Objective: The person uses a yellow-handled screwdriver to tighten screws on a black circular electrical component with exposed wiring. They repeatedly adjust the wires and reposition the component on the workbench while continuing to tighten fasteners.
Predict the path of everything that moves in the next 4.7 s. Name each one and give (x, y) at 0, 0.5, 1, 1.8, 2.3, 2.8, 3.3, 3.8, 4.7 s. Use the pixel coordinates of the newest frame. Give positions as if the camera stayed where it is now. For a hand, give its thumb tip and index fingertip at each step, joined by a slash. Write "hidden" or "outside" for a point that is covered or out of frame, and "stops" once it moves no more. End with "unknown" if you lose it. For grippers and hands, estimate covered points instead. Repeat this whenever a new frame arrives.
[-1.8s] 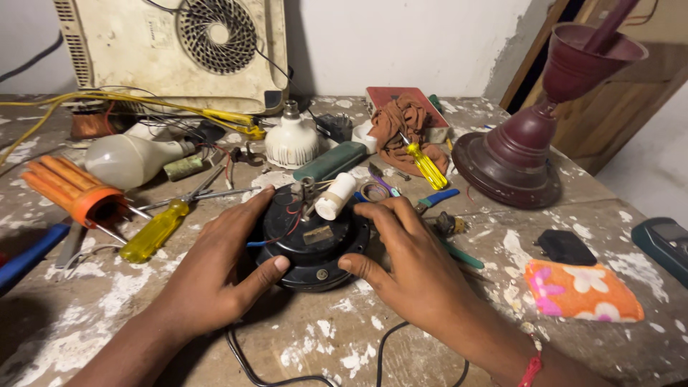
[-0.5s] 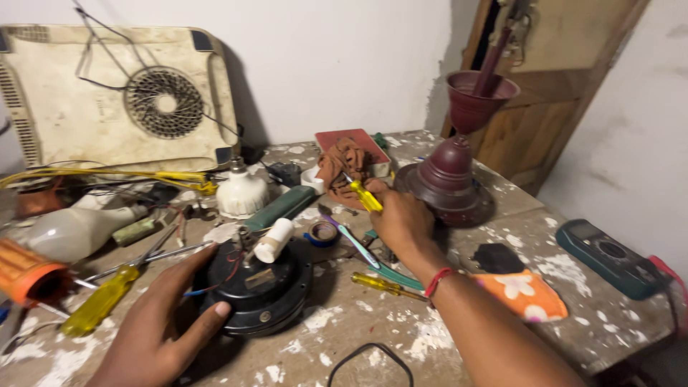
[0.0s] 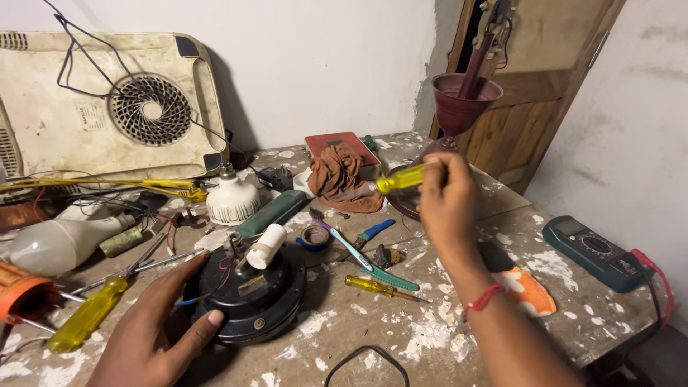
yellow-handled screwdriver: (393, 183) (388, 231) (353, 247) (280, 238) (277, 225) (268, 230) (248, 240) (230, 245) (223, 241)
right hand: (430, 163)/(424, 166) (403, 166)/(391, 162) (359, 188)/(345, 166) (293, 196)/(281, 152) (313, 183)/(307, 138) (299, 194)/(301, 141) (286, 206)/(274, 142) (266, 215)/(241, 152) (243, 210)/(215, 154)

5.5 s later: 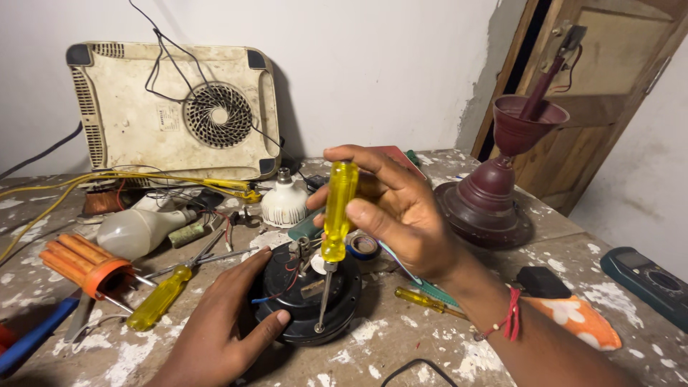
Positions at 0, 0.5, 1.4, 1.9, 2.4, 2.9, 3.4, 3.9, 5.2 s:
yellow-handled screwdriver: (334, 241) (327, 242) (323, 244) (327, 242) (326, 250) (323, 252) (320, 256) (318, 255) (333, 251)
left hand: (283, 316)/(264, 250) (283, 316)/(263, 251) (268, 298)/(265, 250) (252, 277)/(255, 251) stops
right hand: (349, 211)/(330, 157) (336, 220)/(321, 150) (339, 213)/(324, 154) (348, 213)/(335, 157) (327, 227)/(328, 165) (322, 232)/(328, 172) (323, 242)/(328, 180) (328, 234)/(316, 172) (334, 226)/(328, 170)

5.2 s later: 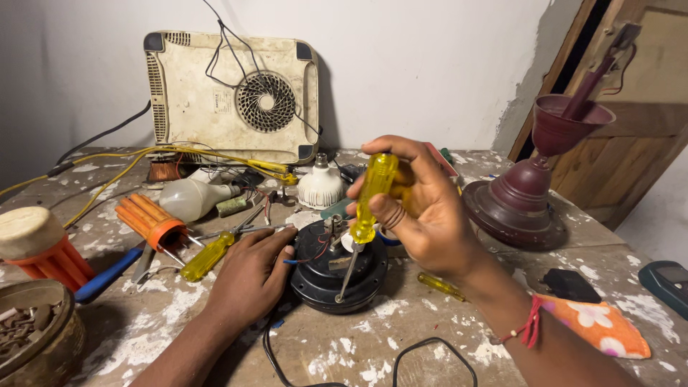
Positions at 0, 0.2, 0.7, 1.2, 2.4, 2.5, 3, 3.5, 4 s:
yellow-handled screwdriver: (364, 225) (366, 228) (357, 228) (358, 222) (350, 225) stops
right hand: (368, 201)/(366, 151) (356, 208)/(372, 152) (358, 209)/(358, 147) (377, 187)/(363, 139) (357, 203)/(352, 147) (360, 203)/(349, 147) (348, 201)/(350, 148) (354, 201)/(362, 154) (350, 205)/(353, 153)

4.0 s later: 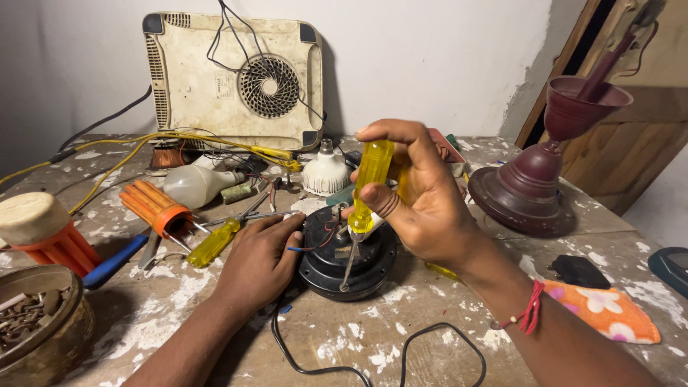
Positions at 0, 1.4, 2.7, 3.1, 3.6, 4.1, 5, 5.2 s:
yellow-handled screwdriver: (362, 213) (363, 209) (377, 199) (367, 208) (354, 218) (361, 207) (356, 216) (354, 216)
right hand: (360, 190)/(363, 136) (361, 179)/(369, 134) (384, 165)/(382, 117) (369, 188)/(367, 126) (341, 213)/(356, 144) (372, 183)/(360, 124) (349, 197)/(353, 135) (350, 199)/(349, 141)

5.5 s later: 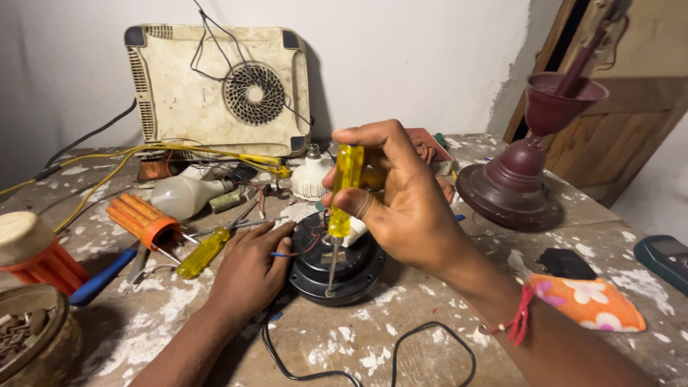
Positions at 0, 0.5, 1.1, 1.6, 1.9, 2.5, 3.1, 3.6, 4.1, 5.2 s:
yellow-handled screwdriver: (340, 220) (352, 221) (353, 212) (443, 124) (429, 138) (417, 197) stops
left hand: (287, 241)/(289, 222) (286, 241)/(289, 221) (288, 242)/(289, 222) (286, 242)/(288, 223) (285, 243)/(286, 225) (283, 245)/(284, 229) (280, 252)/(276, 231) (285, 250)/(278, 226) (281, 250)/(271, 236) (276, 271)/(274, 242)
right hand: (333, 196)/(337, 141) (330, 199)/(340, 139) (340, 191)/(365, 135) (460, 107)/(502, 83) (429, 141)/(452, 122) (426, 213)/(425, 193) (381, 200)/(380, 185) (376, 217)/(354, 212) (378, 219)/(365, 211) (377, 248)/(372, 235)

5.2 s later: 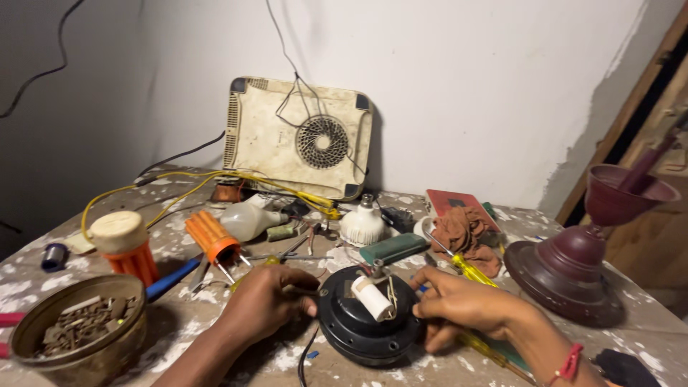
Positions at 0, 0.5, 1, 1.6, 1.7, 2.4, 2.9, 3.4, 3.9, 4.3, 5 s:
black round fan motor with wires and white capacitor: (369, 315) (375, 314) (370, 321) (367, 326) (367, 326) (356, 328) (367, 325) stops
small metal screw: hidden hidden hidden hidden hidden hidden hidden (361, 322) (373, 317) (391, 303) (410, 272)
left hand: (316, 311)/(318, 282) (334, 305)/(332, 274) (330, 285)/(332, 277) (325, 282)/(324, 281) (322, 282)/(322, 282) (318, 286)/(315, 284) (323, 284)/(322, 281) (324, 283)/(333, 274) (323, 292)/(329, 279) (346, 310)/(339, 270) (361, 305)/(362, 271)
right hand: (417, 309)/(412, 294) (398, 282)/(395, 263) (378, 292)/(389, 277) (435, 270)/(433, 259) (453, 270)/(452, 261) (462, 280)/(460, 271) (451, 259)/(456, 253) (374, 326)/(373, 310) (389, 322)/(391, 308) (403, 308)/(404, 296) (422, 277)/(415, 271)

